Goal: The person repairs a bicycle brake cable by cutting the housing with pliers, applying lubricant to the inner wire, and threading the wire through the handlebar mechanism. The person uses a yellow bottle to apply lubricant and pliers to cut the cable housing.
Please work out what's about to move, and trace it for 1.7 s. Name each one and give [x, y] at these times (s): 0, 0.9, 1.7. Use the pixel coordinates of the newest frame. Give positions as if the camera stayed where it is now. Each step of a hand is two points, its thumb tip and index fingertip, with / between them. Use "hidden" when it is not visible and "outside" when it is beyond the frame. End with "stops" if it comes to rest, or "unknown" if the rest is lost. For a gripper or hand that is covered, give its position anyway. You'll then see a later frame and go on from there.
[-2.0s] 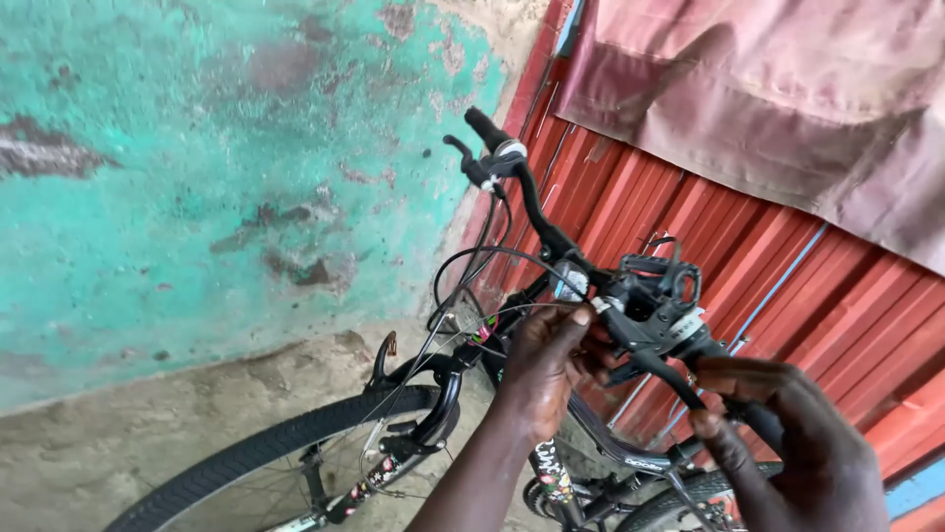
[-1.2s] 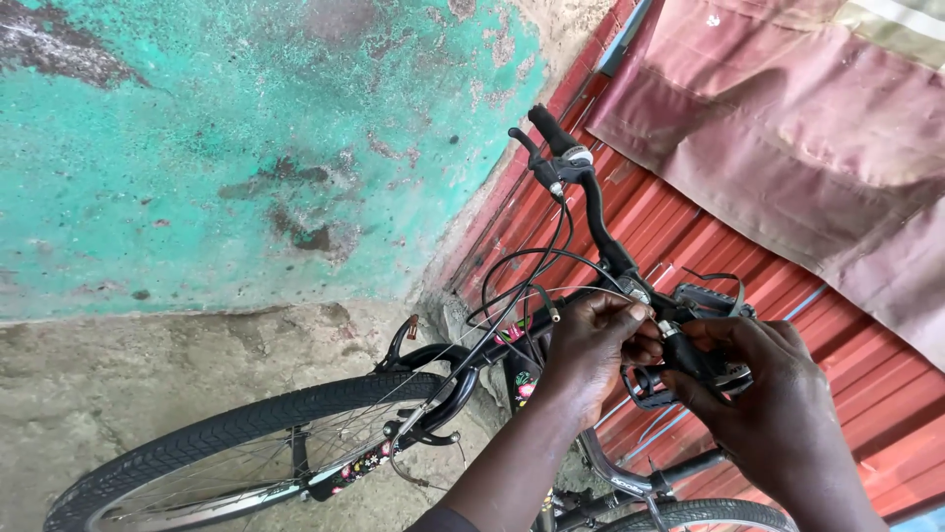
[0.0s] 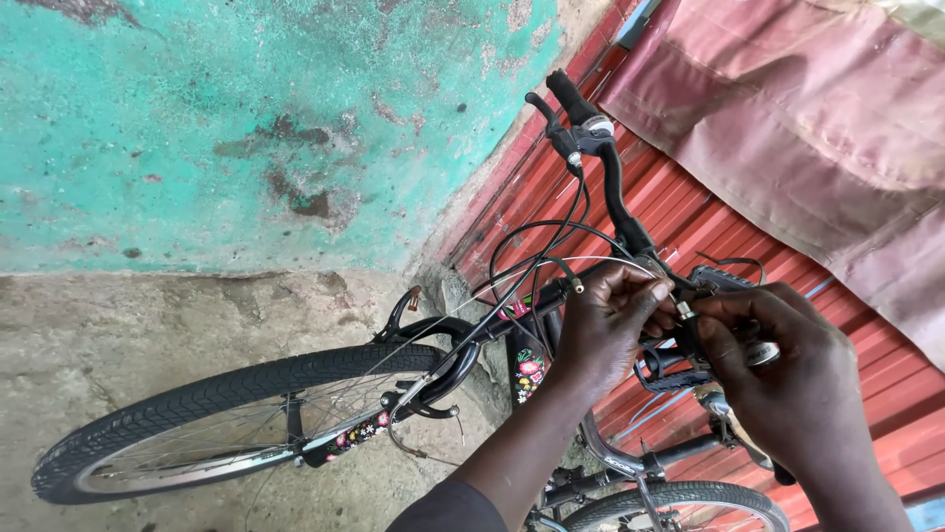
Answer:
thin silver inner brake wire: [554, 259] [577, 248] [586, 251]
right hand: [710, 336]/[711, 316] [672, 323]/[707, 315] [676, 343]/[709, 324]

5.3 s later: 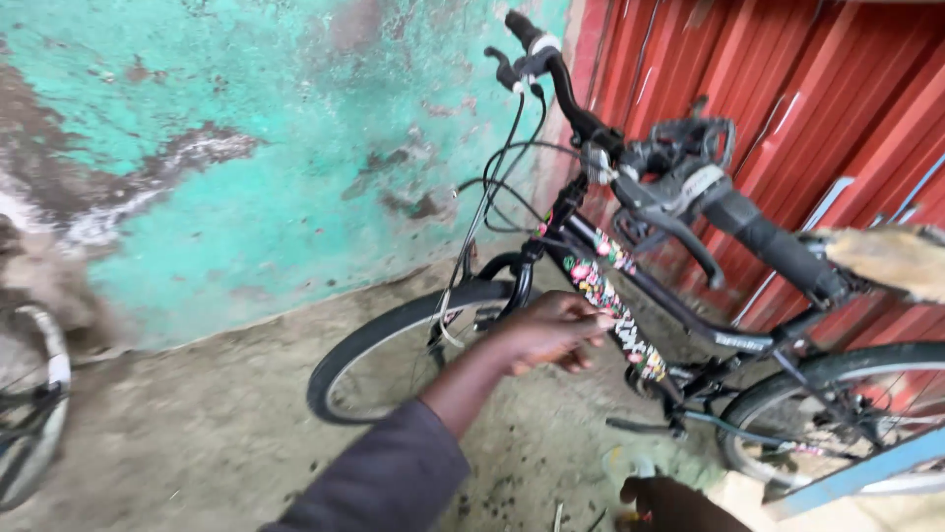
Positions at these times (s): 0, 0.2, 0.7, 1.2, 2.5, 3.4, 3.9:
thin silver inner brake wire: hidden [547, 175] [547, 175] [529, 289] hidden hidden hidden
left hand: [604, 324]/[597, 325] [493, 372]/[495, 381] [415, 323]/[423, 292] [498, 419]/[486, 396] [506, 508]/[495, 504] outside outside

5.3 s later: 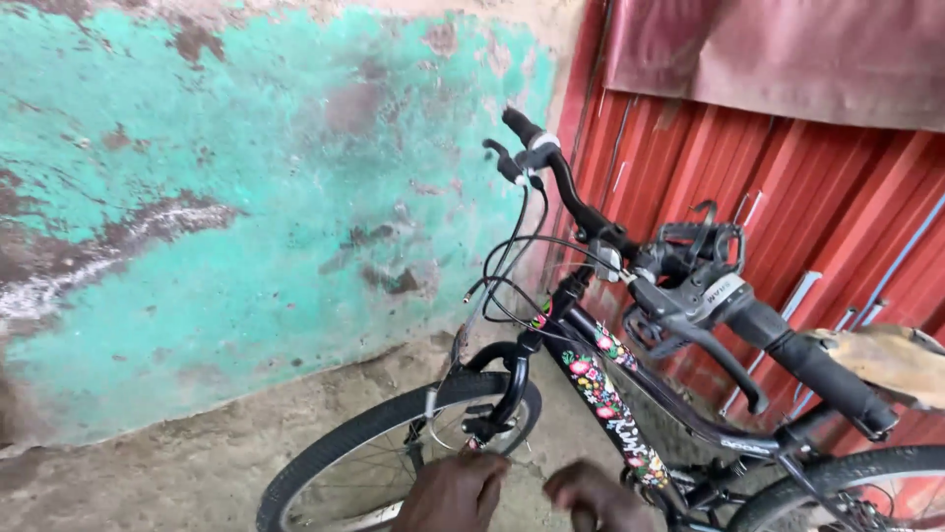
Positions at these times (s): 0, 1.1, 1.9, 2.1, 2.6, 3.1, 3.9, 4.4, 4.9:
black brake cable housing: [499, 281] [461, 282] [737, 508] outside [521, 486] [566, 468] outside outside outside
small metal cable end cap: [467, 299] [428, 316] hidden hidden hidden hidden hidden hidden outside
left hand: [485, 486]/[489, 481] [463, 380]/[456, 363] [585, 489]/[565, 453] outside/[595, 528] [504, 438]/[520, 470] [479, 430]/[488, 436] [592, 510]/[603, 521] [566, 490]/[586, 522] outside
right hand: [585, 484]/[562, 485] [474, 284]/[466, 276] [733, 508]/[715, 496] outside outside [696, 511]/[693, 512] [693, 517]/[683, 517] [675, 523]/[665, 531] outside

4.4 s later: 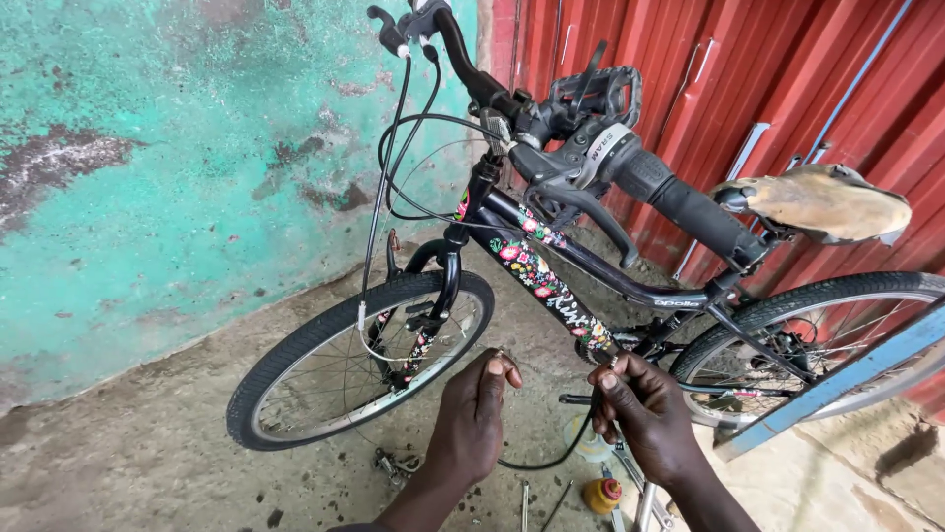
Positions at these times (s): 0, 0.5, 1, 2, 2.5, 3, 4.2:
black brake cable housing: [539, 467] [421, 461] [411, 436] [516, 470] [513, 466] [481, 433] [497, 400]
left hand: [496, 363]/[518, 387] [525, 439]/[533, 429] [509, 438]/[508, 443] [503, 469]/[507, 485] [501, 460]/[504, 460] [471, 401]/[481, 408] [485, 348]/[470, 400]
right hand: [605, 375]/[597, 384] [561, 425]/[553, 412] [528, 458]/[534, 452] [531, 475]/[526, 512] [520, 470]/[535, 477] [512, 469]/[519, 472] [526, 423]/[510, 458]

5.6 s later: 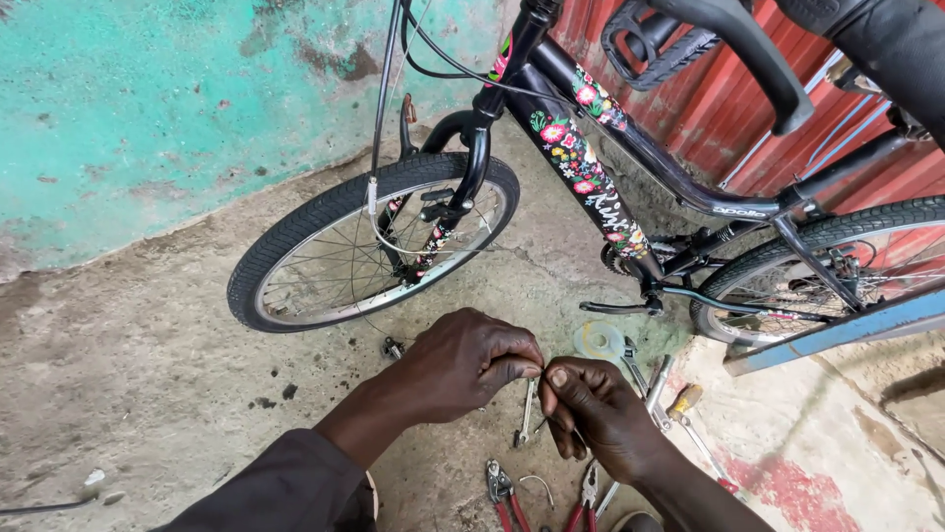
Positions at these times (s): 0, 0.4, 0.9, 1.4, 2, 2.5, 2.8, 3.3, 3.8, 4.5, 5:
black brake cable housing: [542, 371] [536, 387] [532, 377] [540, 375] [435, 441] [534, 376] [416, 313] [537, 380] [409, 435] [472, 310] [508, 321]
left hand: [529, 370]/[529, 377] [528, 381]/[531, 385] [519, 376]/[521, 380] [529, 375]/[524, 383] [530, 391]/[531, 401] [523, 380]/[521, 383] [529, 384]/[528, 383] [530, 384]/[532, 384] [490, 341]/[497, 356] [494, 314]/[502, 321] [533, 327]/[543, 331]
right hand: [555, 372]/[552, 412] [547, 394]/[558, 397] [543, 377]/[540, 405] [553, 374]/[547, 416] [552, 409]/[552, 390] [563, 381]/[545, 416] [557, 371]/[562, 419] [553, 378]/[554, 422] [565, 392]/[572, 410] [631, 379]/[596, 374] [583, 351]/[557, 378]

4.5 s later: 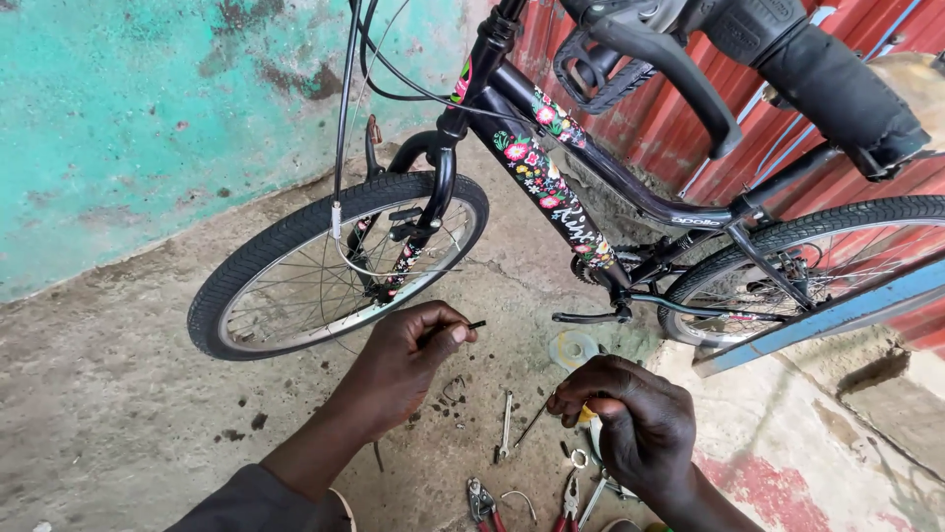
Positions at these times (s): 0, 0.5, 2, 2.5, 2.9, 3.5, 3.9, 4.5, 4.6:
black brake cable housing: [443, 334] [478, 344] [386, 399] [444, 292] [464, 321] [473, 340] [470, 343] [481, 357] [482, 358]
red-handled cable cutters: [483, 505] [483, 505] [501, 518] [535, 346] [613, 340] [550, 377] [540, 388] [545, 411] [545, 413]
left hand: [465, 338]/[473, 344] [504, 348]/[514, 352] [490, 373]/[487, 372] [462, 304]/[465, 302] [496, 319]/[502, 321] [502, 350]/[513, 336] [502, 353]/[511, 336] [510, 365]/[513, 357] [510, 366]/[514, 358]
right hand: [598, 398]/[566, 394] [553, 371]/[530, 398] outside/[520, 528] [553, 347]/[525, 366] [604, 333]/[571, 349] [538, 389]/[547, 389] [517, 407]/[518, 402] [515, 437]/[521, 380] [514, 439]/[521, 379]

